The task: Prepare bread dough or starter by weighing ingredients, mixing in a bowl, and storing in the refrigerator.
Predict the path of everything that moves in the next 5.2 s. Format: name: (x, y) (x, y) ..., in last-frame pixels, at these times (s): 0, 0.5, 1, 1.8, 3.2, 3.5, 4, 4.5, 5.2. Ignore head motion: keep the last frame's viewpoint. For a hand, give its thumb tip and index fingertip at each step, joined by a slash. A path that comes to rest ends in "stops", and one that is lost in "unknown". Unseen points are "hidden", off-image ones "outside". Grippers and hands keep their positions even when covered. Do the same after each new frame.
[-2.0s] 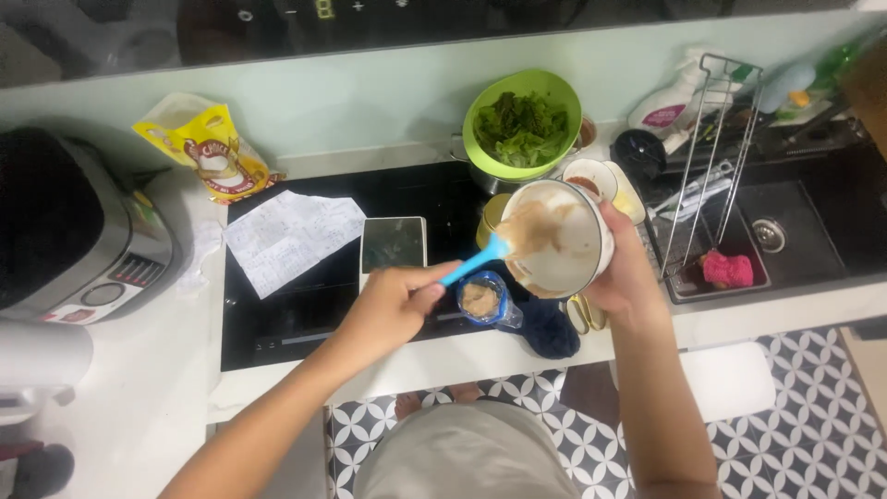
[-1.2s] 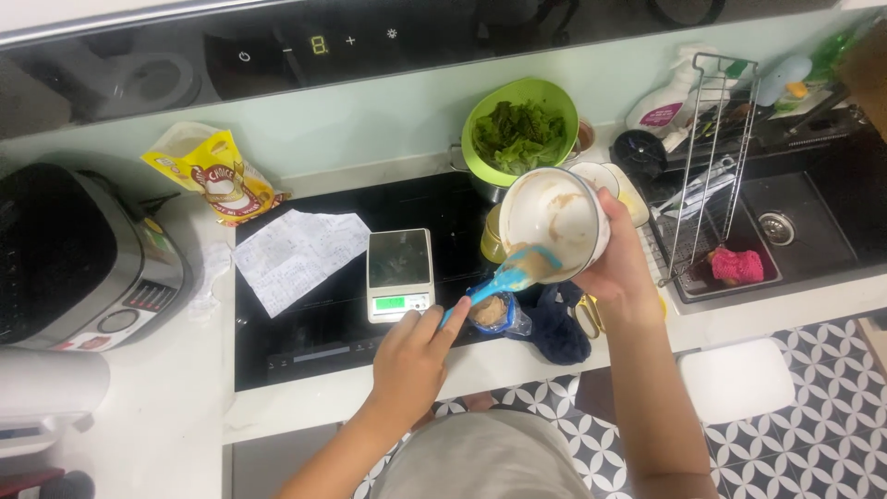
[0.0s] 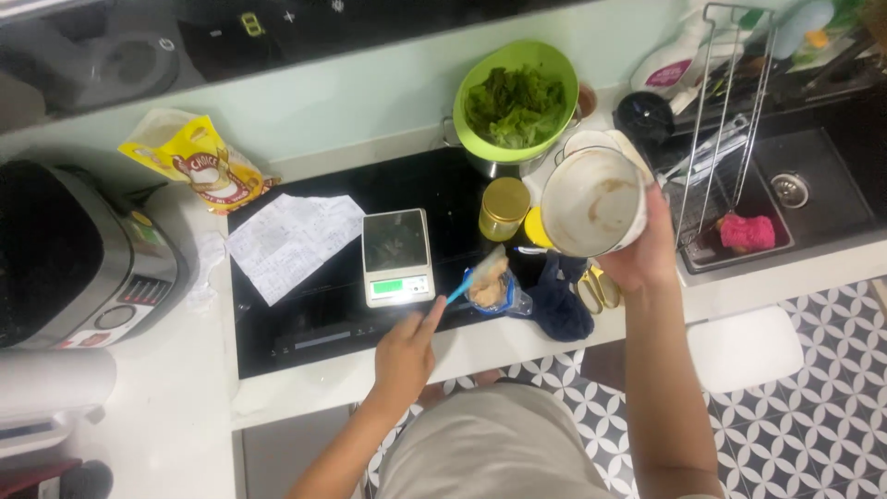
white ceramic bowl: (593, 202) (576, 237) (554, 255) (562, 249) (562, 223) (567, 220) (562, 235) (571, 219) (714, 302)
blue silicone spatula: (468, 283) (483, 271) (504, 265) (469, 242) (478, 293) (491, 276) (470, 248) (473, 294) (513, 321)
left hand: (425, 332)/(439, 298) (425, 313)/(443, 277) (463, 314)/(465, 301) (413, 275)/(457, 228) (423, 349)/(446, 299) (434, 326)/(456, 284) (414, 301)/(437, 257) (420, 343)/(440, 306) (472, 351)/(488, 331)
right hand: (647, 183)/(598, 170) (655, 213)/(582, 196) (615, 269)/(557, 206) (650, 214)/(559, 201) (630, 202)/(577, 179) (636, 198)/(577, 176) (603, 195)/(562, 179) (614, 196)/(580, 182) (784, 325)/(715, 282)

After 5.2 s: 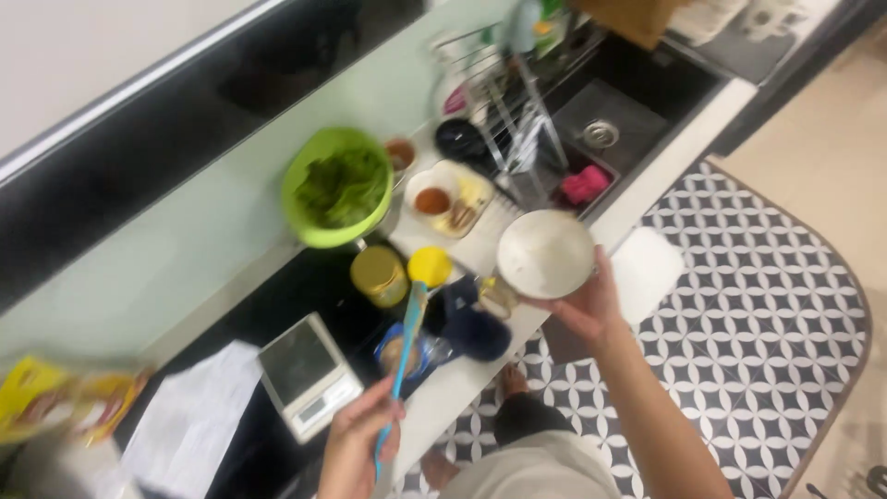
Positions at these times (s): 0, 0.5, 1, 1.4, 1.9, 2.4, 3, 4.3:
white ceramic bowl: (546, 255) (687, 130) (589, 162) (594, 157) (611, 164) stops
blue silicone spatula: (403, 360) (606, 195) (634, 198) stops
left hand: (389, 407)/(398, 379) (602, 222)/(604, 216) (616, 237)/(609, 230) (509, 327)/(507, 324) (398, 407)/(403, 394) (380, 363)/(387, 352) (381, 350)/(388, 352) (380, 417)/(341, 393)
right hand: (600, 246)/(546, 238) (717, 130)/(695, 142) (600, 158)/(588, 157) (596, 166)/(584, 161) (512, 281)/(506, 280) (439, 324)/(447, 321) (436, 339)/(433, 332) (377, 366)/(375, 363)

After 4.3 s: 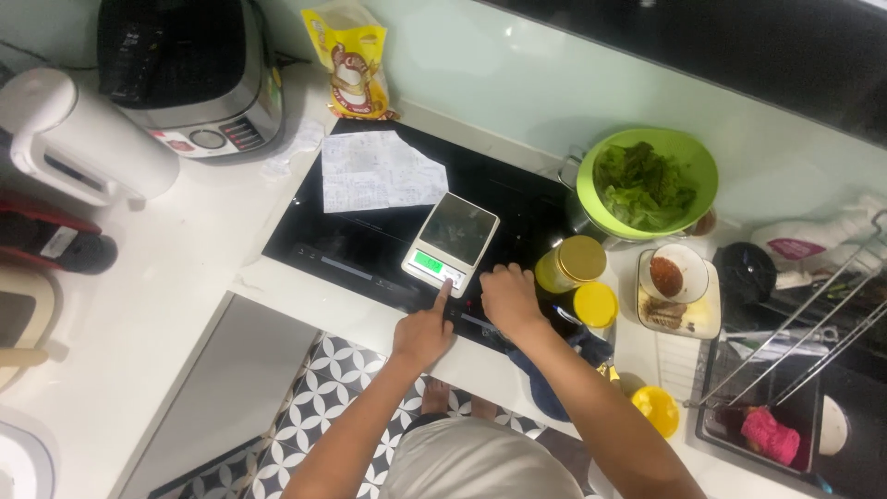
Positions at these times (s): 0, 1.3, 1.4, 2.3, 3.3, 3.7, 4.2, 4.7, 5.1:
clear zip bag with blue seal: hidden (507, 297) (510, 298) (526, 289) outside outside outside outside outside
left hand: (446, 324)/(444, 277) (493, 306)/(491, 300) (495, 304)/(491, 300) (466, 280)/(461, 269) (802, 472)/(852, 470) outside outside outside outside
right hand: (487, 296)/(488, 292) (502, 305)/(504, 296) (504, 306)/(505, 296) (570, 285)/(572, 275) (790, 484)/(760, 434) outside outside outside outside

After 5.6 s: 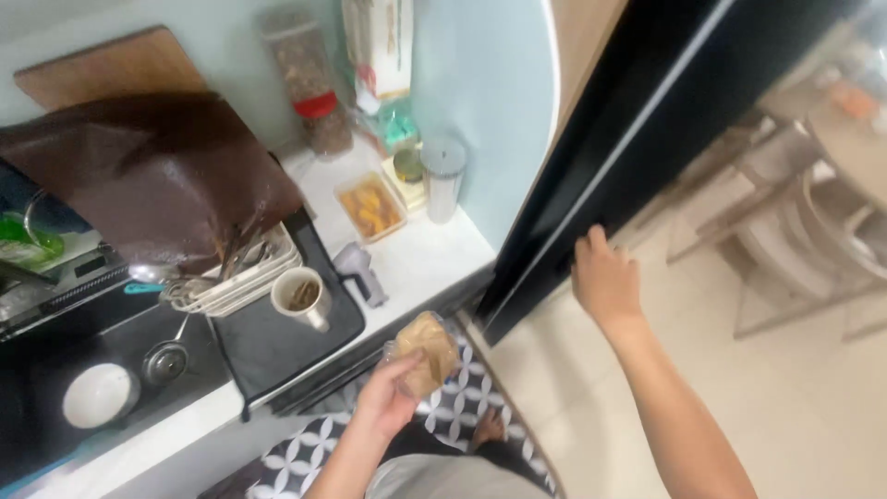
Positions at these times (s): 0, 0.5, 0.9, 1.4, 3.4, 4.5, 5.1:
clear zip bag with blue seal: (424, 353) (525, 261) (762, 140) (823, 208) hidden hidden hidden
black refrigerator door: (679, 139) (840, 194) outside outside hidden hidden hidden
left hand: (418, 356)/(425, 334) (528, 263)/(518, 240) (764, 143)/(751, 124) (825, 215)/(822, 207) outside outside outside
right hand: (576, 268)/(583, 254) (640, 347)/(633, 347) (785, 319)/(790, 335) (812, 317)/(814, 328) outside outside outside

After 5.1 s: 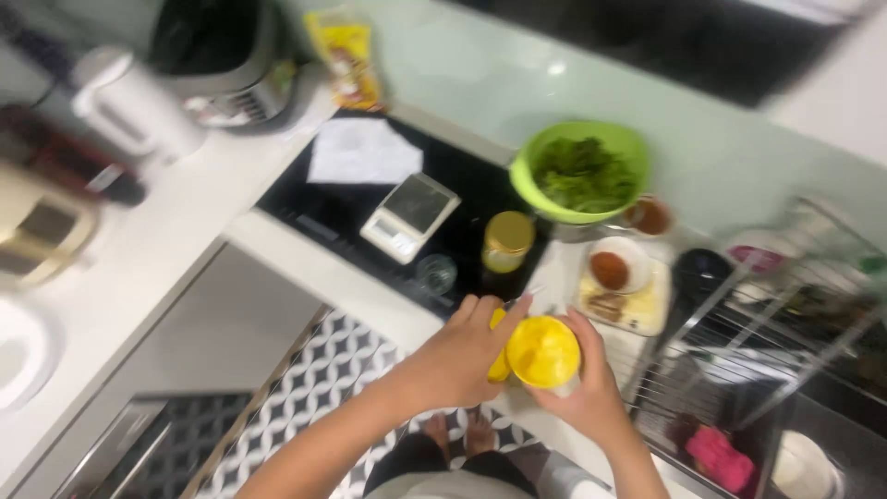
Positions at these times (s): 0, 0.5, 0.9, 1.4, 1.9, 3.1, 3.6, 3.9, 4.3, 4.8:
yellow margarine tub: (542, 352) (306, 358) (161, 345) (82, 222) outside hidden hidden hidden hidden hidden
round yellow tub lid: (498, 347) (257, 372) (89, 350) (20, 206) outside hidden hidden hidden hidden hidden
yellow flour bag: (348, 61) (348, 61) (348, 61) (348, 61) (348, 61) (348, 61) (365, 120) (333, 142) (303, 139) (256, 216)
left hand: (498, 385)/(522, 292) (312, 390)/(279, 328) (142, 348)/(142, 305) outside outside (194, 178)/(196, 176) (346, 79)/(346, 68) (345, 101)/(347, 91) (259, 111)/(258, 108) (219, 200)/(221, 197)
right hand: (530, 381)/(575, 309) (313, 403)/(311, 320) (191, 373)/(187, 310) (82, 170)/(66, 181) outside (285, 312)/(287, 306) (440, 349)/(444, 348) (406, 309)/(415, 302) (355, 165)/(372, 144) (319, 216)/(325, 211)

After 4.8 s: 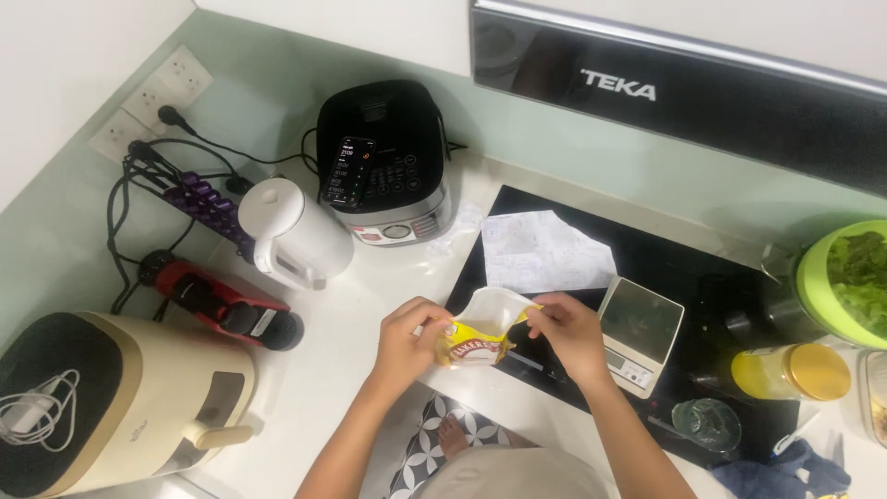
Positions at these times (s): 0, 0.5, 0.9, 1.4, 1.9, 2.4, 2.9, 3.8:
yellow flour bag: (481, 333) (487, 323) (498, 333) (506, 336) (503, 337) (497, 329) (512, 290) outside
left hand: (441, 321)/(444, 317) (459, 318)/(460, 311) (473, 321)/(476, 314) (490, 322)/(491, 320) (492, 325)/(496, 324) (464, 332)/(469, 316) outside outside
right hand: (531, 314)/(533, 306) (537, 317)/(539, 311) (542, 323)/(541, 315) (523, 328)/(525, 321) (515, 323)/(513, 323) (524, 313)/(519, 311) (530, 302)/(524, 277) (17, 411)/(13, 413)

